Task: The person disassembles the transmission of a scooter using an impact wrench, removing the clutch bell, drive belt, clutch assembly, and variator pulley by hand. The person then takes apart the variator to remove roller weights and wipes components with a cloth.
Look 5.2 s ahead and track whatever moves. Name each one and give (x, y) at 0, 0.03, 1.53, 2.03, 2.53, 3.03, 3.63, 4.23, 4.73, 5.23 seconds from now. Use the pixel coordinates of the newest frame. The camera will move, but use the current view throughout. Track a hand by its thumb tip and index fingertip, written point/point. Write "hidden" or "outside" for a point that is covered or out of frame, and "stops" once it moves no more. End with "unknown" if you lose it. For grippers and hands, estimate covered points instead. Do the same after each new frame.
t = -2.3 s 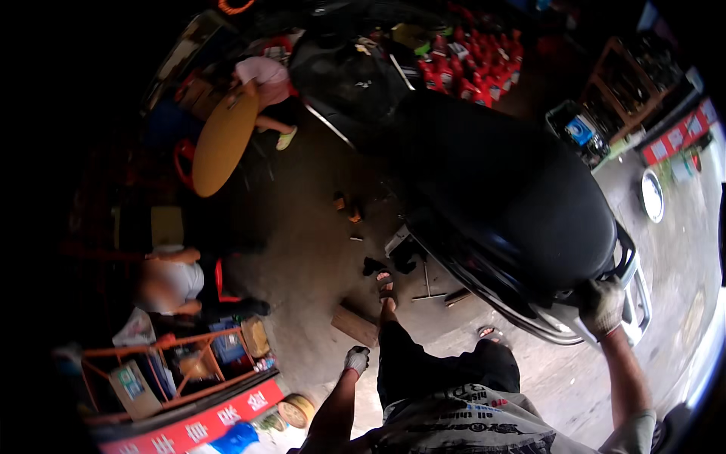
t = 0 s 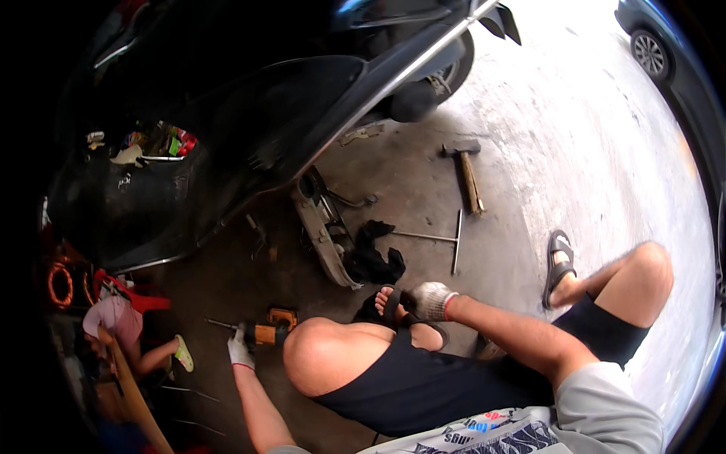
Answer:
orange and black impact wrench: (265, 330) (267, 324) (392, 282) (427, 217) (421, 210) (425, 202) (434, 202) (432, 207) (428, 205) (442, 152)
long slim steel socket: (221, 325) (223, 321) (307, 288) (351, 298) stops
short steel impact socket: hidden hidden hidden hidden hidden hidden (378, 168) (400, 157) (396, 163) (417, 132)
left hand: (241, 317)/(246, 319) (243, 316)/(246, 318) (287, 279)/(301, 283) (351, 308)/(344, 318) (305, 218)/(308, 211) (375, 144)/(385, 146) (380, 152)/(388, 158) (393, 145)/(415, 157) (389, 152)/(407, 164) (414, 125)/(419, 135)
right hand: (412, 305)/(414, 298) (410, 305)/(412, 297) (390, 304)/(378, 288) (426, 266)/(419, 257) (400, 237)/(392, 214) (409, 233)/(405, 212) (416, 231)/(412, 212) (411, 224)/(416, 205) (402, 226)/(406, 208) (417, 181)/(421, 169)

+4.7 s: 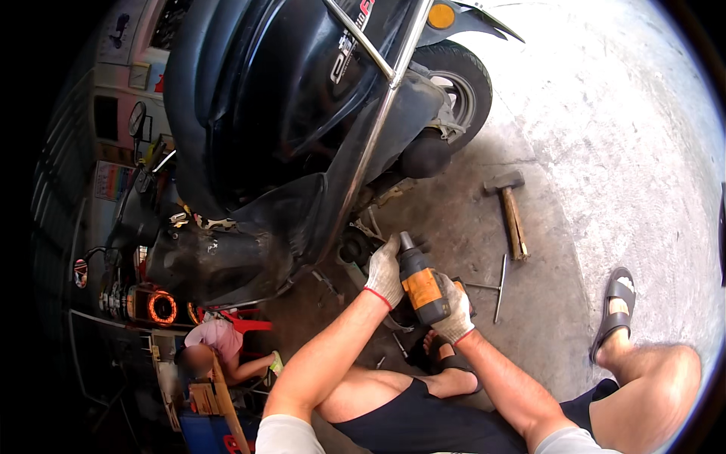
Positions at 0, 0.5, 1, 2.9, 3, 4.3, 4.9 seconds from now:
orange and black impact wrench: (424, 288) (453, 233) (459, 220) (459, 222) (459, 221) (481, 226) (498, 277)
short steel impact socket: (406, 239) (440, 191) (437, 178) (438, 179) (438, 178) (453, 185) (484, 244)
left hand: (394, 233)/(418, 238) (429, 189)/(439, 197) (426, 175)/(439, 175) (401, 160)/(421, 147) (400, 161)/(421, 148) (419, 172)/(434, 173) (427, 164)/(434, 167)
right hand: (418, 298)/(423, 280) (441, 246)/(447, 232) (439, 238)/(441, 217) (439, 239)/(440, 220) (440, 238)/(440, 219) (461, 243)/(466, 228) (488, 277)/(489, 280)

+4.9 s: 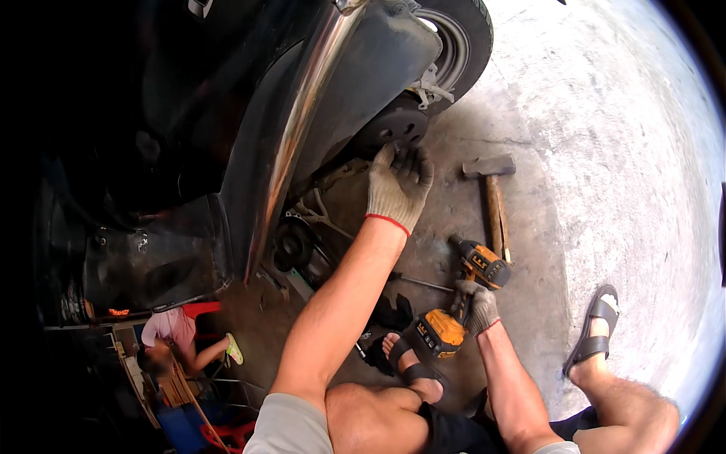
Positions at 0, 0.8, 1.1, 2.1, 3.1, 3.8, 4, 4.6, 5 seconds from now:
orange and black impact wrench: (471, 284) (434, 262) (326, 252) (306, 244) (316, 251) (373, 309) (395, 321) (394, 330) (397, 332)
short steel impact socket: (456, 242) (406, 221) (307, 204) (283, 192) (295, 203) (342, 252) (327, 231) (327, 343) (344, 338)
small steel nut: (398, 150) (452, 231) stops
left hand: (391, 142)/(400, 146) (363, 210)/(372, 207) (301, 222)/(314, 216) (275, 202)/(292, 187) (280, 203)/(300, 195) (319, 220)/(332, 222) (333, 238)/(335, 234) (331, 346)/(328, 340) (348, 341)/(335, 337)
right hand: (459, 283)/(460, 287) (419, 287)/(422, 265) (329, 262)/(339, 240) (305, 253)/(316, 231) (321, 261)/(329, 240) (371, 321)/(378, 299) (395, 327)/(402, 302) (422, 331)/(418, 304) (462, 328)/(454, 311)

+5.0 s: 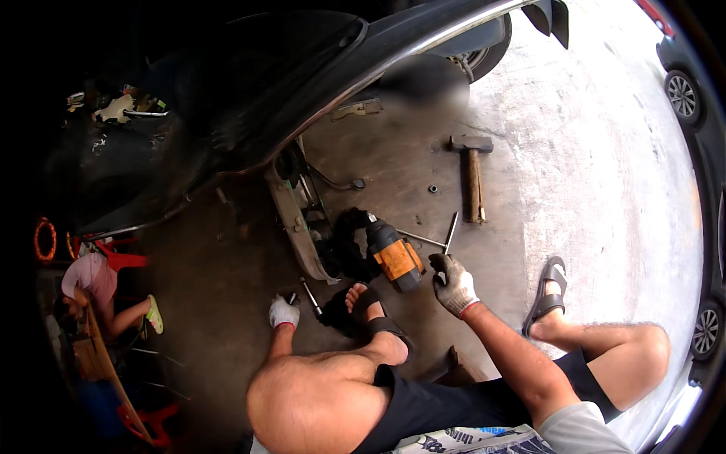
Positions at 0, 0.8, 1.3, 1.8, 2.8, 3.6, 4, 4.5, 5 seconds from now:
round dark clutch bell with holes: (429, 79) (429, 79) (427, 83) (434, 92) (435, 174) (443, 163) (472, 183) (443, 173) (257, 274)
left hand: (297, 301)/(282, 297) (336, 185)/(338, 171) (383, 79)/(407, 86) (399, 75)/(426, 81) (415, 169)/(426, 177) (422, 139)/(422, 158) (455, 157)/(447, 185) (414, 177)/(415, 153) (246, 285)/(241, 260)
right hand: (440, 276)/(435, 259) (452, 112)/(452, 105) (440, 93)/(458, 69) (434, 108)/(461, 84) (442, 188)/(456, 159) (454, 175)/(462, 155) (491, 179)/(490, 180) (478, 201)/(499, 157) (471, 234)/(472, 211)

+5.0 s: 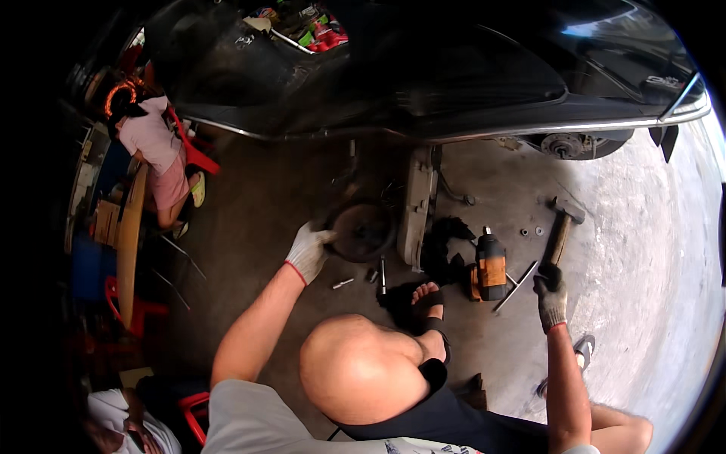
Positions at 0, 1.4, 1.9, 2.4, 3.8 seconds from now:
round dark clutch bell with holes: (362, 230) (408, 242) (408, 242) hidden hidden
left hand: (340, 236)/(342, 212) (346, 224)/(343, 208) (691, 280)/(663, 252) (719, 231)/(705, 226) (601, 42)/(594, 48)
right hand: (539, 280)/(547, 262) (612, 364)/(609, 350) (659, 364)/(653, 354) (708, 334)/(702, 331) outside

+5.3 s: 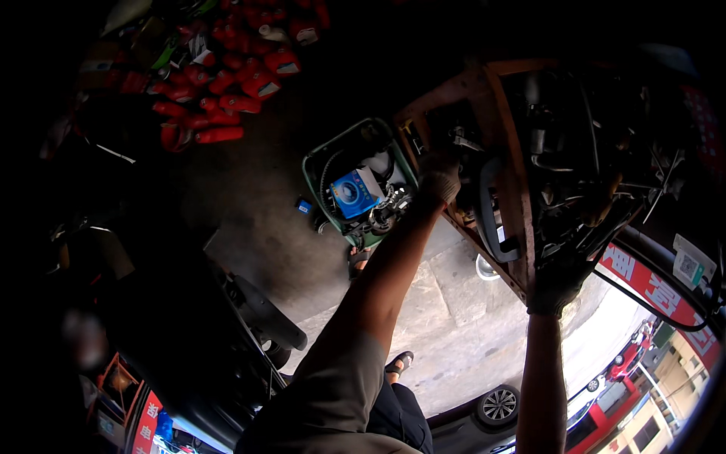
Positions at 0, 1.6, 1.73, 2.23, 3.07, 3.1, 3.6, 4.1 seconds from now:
large black socket: hidden (385, 299) (366, 346) (353, 424) (276, 429) (271, 429) (216, 423) (175, 401)
left hand: (460, 169)/(460, 160) (391, 309)/(378, 296) (376, 356)/(360, 341) (351, 427)/(354, 419) (272, 428)/(271, 423) (268, 427)/(267, 422) (210, 418)/(216, 417) (173, 397)/(178, 397)
right hand: (569, 250)/(600, 239) (556, 217)/(602, 220) (551, 214)/(589, 206) (409, 329)/(410, 333) (247, 438)/(237, 433) (248, 439)/(237, 434) (251, 450)/(246, 450) (250, 453)/(244, 448)

